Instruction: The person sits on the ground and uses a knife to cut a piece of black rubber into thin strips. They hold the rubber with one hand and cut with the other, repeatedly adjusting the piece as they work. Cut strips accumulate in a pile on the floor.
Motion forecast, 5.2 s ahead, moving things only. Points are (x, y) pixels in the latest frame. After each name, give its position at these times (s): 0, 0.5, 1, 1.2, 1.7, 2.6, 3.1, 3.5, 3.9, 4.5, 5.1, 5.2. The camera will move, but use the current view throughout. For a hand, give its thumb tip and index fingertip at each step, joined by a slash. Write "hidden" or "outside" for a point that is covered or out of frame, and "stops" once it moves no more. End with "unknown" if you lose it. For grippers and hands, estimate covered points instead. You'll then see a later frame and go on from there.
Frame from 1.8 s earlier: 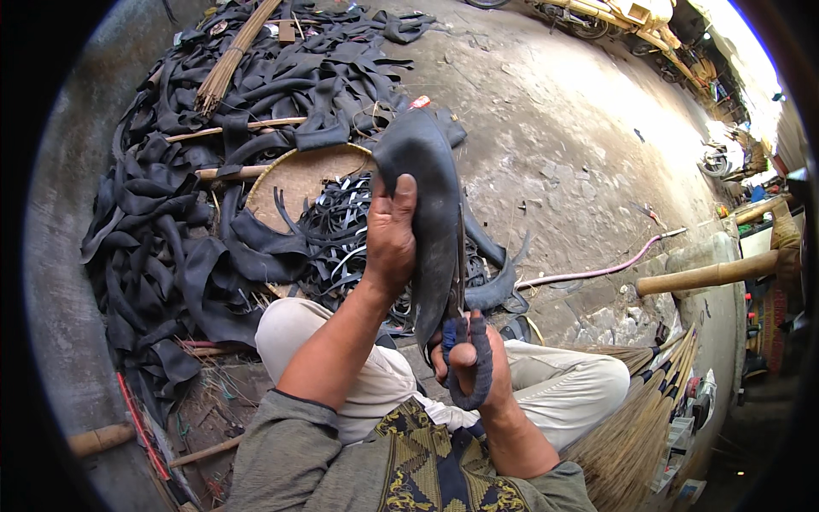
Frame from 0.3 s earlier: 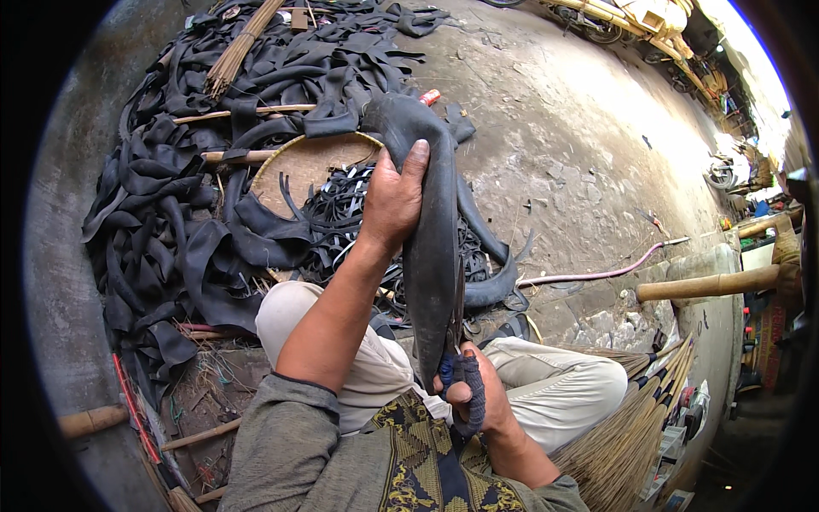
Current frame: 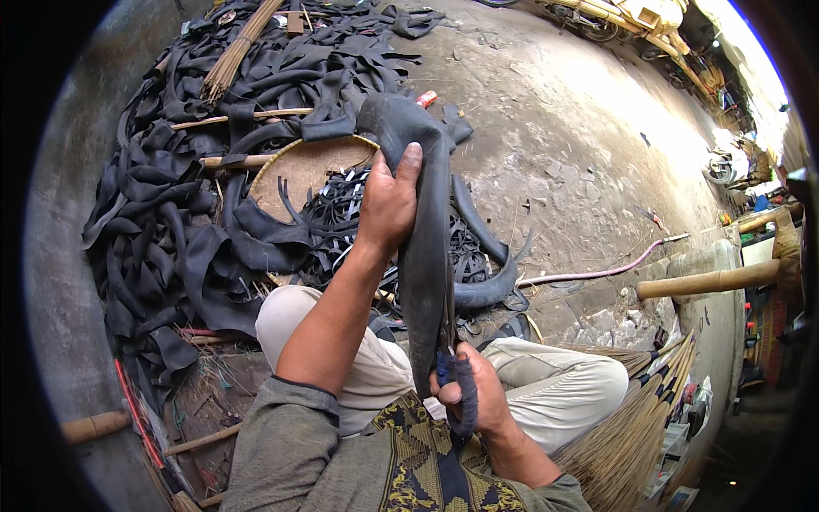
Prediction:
black rubber inner tube piece: (429, 224) (439, 217) (445, 206) (452, 194) (433, 196) (401, 239) (405, 240) (417, 237) (427, 245) (435, 252) (442, 256) (444, 259)
large scissors with cloth-wrapped handles: (449, 352) (457, 344) (464, 330) (468, 317) (459, 333) (435, 365) (435, 357) (442, 352) (448, 348) (455, 341) (459, 334) (460, 331)
left hand: (415, 143)/(423, 143) (417, 149)/(431, 142) (408, 153)/(431, 141) (408, 164)/(437, 152) (380, 146)/(433, 148) (389, 129)/(391, 120) (396, 141)/(392, 120) (403, 149)/(397, 126) (424, 163)/(421, 139) (438, 173)/(435, 151) (432, 161)/(450, 159) (440, 170)/(458, 166)
right hand: (432, 383)/(446, 375) (434, 372)/(443, 368) (439, 354)/(443, 356) (453, 346)/(446, 337) (435, 370)/(442, 352) (418, 406)/(424, 379) (421, 392)/(424, 372) (424, 384)/(426, 373) (428, 379)/(432, 365) (437, 372)/(437, 364) (437, 364)/(441, 356) (439, 359)/(444, 353)

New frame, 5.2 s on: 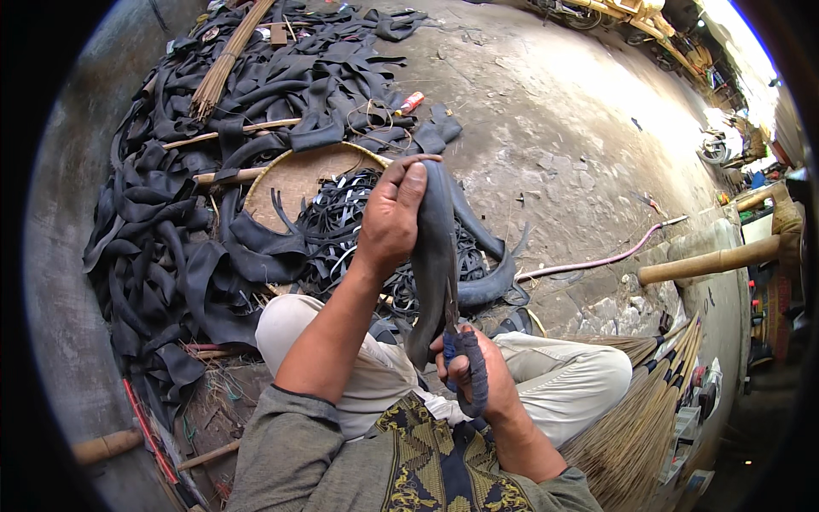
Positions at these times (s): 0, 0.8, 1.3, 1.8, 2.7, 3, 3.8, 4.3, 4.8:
black rubber inner tube piece: (433, 259) (446, 272) (454, 277) (462, 279) (486, 264) (571, 227) (256, 148) (376, 224) (415, 204)
large scissors with cloth-wrapped handles: (454, 329) (472, 318) (479, 310) (490, 300) (528, 290) (601, 271) (525, 348) (530, 333) (512, 291)
left hand: (422, 171)/(440, 166) (439, 188)/(460, 185) (445, 202)/(464, 194) (463, 224)/(471, 238) (440, 202)/(486, 191) (505, 279)/(502, 226) (287, 162)/(320, 124) (366, 171)/(382, 169) (432, 232)/(440, 235)
right hand: (434, 359)/(440, 352) (452, 341)/(458, 347) (459, 331)/(461, 335) (465, 316)/(468, 320) (484, 285)/(502, 262) (595, 246)/(623, 237) (523, 387)/(518, 370) (517, 353)/(518, 337) (479, 307)/(494, 288)

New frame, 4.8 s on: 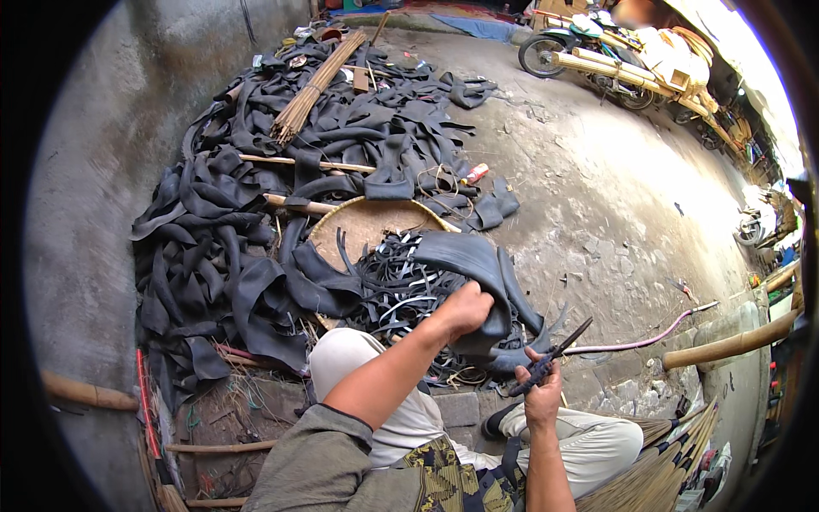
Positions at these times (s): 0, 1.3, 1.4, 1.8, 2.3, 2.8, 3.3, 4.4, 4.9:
black rubber inner tube piece: (476, 271) (488, 294) (471, 284) (442, 266) (453, 279) (455, 280) (466, 281) (483, 281) (479, 280)
large scissors with cloth-wrapped handles: (548, 360) (540, 363) (532, 383) (506, 418) (498, 410) (493, 413) (494, 407) (500, 395) (498, 393)
left hand: (487, 298)/(493, 302) (486, 250)/(490, 243) (466, 239)/(470, 232) (431, 217)/(436, 211) (447, 229)/(453, 228) (449, 227)/(455, 222) (460, 235)/(466, 227) (476, 245)/(481, 227) (468, 242)/(478, 229)
right hand: (516, 370)/(532, 356) (530, 385)/(520, 377) (519, 419)/(517, 401) (510, 457)/(498, 437) (509, 447)/(483, 426) (491, 448)/(480, 435) (501, 438)/(476, 425) (513, 421)/(478, 412) (510, 418)/(472, 408)

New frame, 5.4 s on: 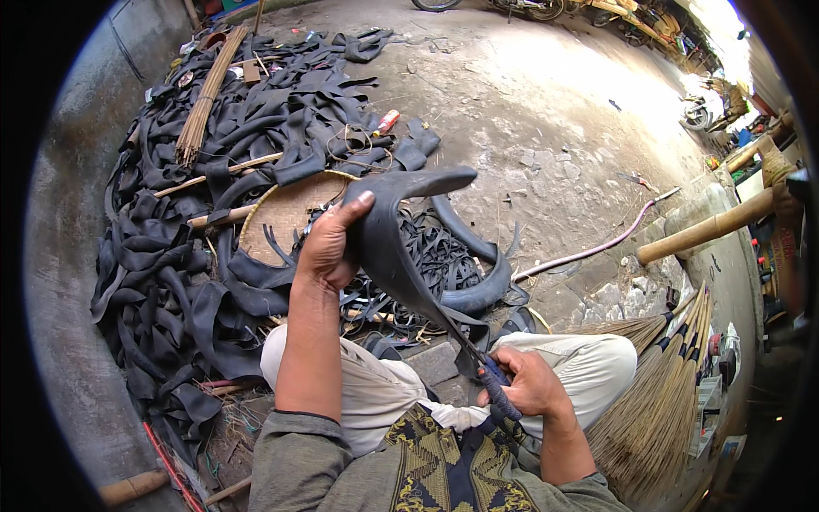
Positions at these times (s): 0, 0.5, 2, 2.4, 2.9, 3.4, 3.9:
black rubber inner tube piece: (381, 233) (378, 220) (355, 212) (362, 222) (340, 203) (342, 213) (339, 216)
large scissors with cloth-wrapped handles: (485, 366) (469, 371) (472, 365) (464, 365) (462, 370) (442, 371) (437, 363)
left hand: (354, 189)/(374, 186) (348, 195)/(344, 169) (297, 197)/(345, 161) (322, 200)/(329, 161) (298, 185)/(295, 162) (292, 202)/(280, 182) (289, 197)/(280, 179)
right hand: (473, 396)/(489, 374) (477, 408)/(459, 392) (454, 394)/(462, 372) (450, 396)/(464, 370) (457, 409)/(459, 380) (444, 401)/(441, 381) (430, 401)/(434, 379)

